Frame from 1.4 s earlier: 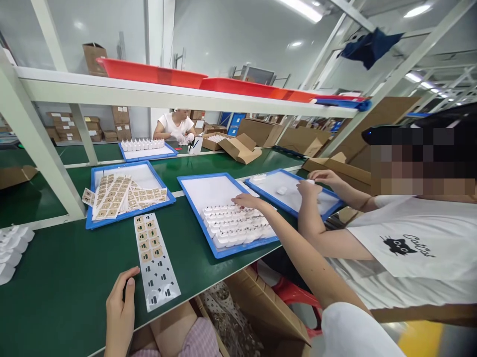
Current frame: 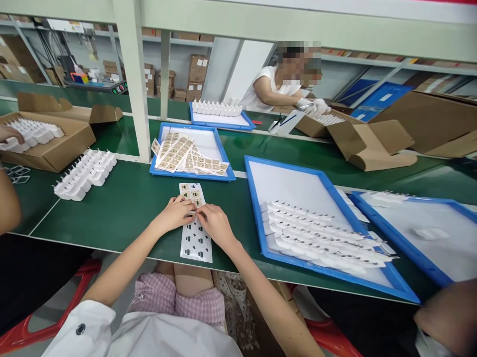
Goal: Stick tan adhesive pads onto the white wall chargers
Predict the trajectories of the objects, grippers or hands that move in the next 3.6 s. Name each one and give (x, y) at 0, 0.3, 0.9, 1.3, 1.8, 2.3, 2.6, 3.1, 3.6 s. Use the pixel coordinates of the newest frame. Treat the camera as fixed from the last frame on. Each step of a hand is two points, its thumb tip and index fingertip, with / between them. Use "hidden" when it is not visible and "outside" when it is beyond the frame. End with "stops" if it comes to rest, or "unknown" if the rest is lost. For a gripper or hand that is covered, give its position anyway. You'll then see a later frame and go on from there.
tan adhesive pad: hidden hidden (209, 228) (209, 234) (211, 232) (215, 225) (228, 247) (219, 266) (212, 272)
white wall charger: hidden hidden hidden (76, 191) (78, 197) (155, 223) (201, 263) (205, 267) (202, 264)
left hand: (193, 217)/(197, 214) (193, 223)/(198, 211) (111, 196)/(106, 185) (80, 196)/(70, 186) (86, 202)/(80, 197) (148, 224)/(148, 207) (208, 279)/(202, 254) (211, 286)/(217, 260) (208, 298)/(215, 262)
right hand: (200, 213)/(196, 217) (199, 215)/(197, 221) (211, 232)/(212, 242) (212, 236)/(212, 246) (214, 236)/(216, 245) (217, 233)/(218, 246) (231, 254)/(227, 266) (231, 273)/(232, 291) (225, 283)/(226, 297)

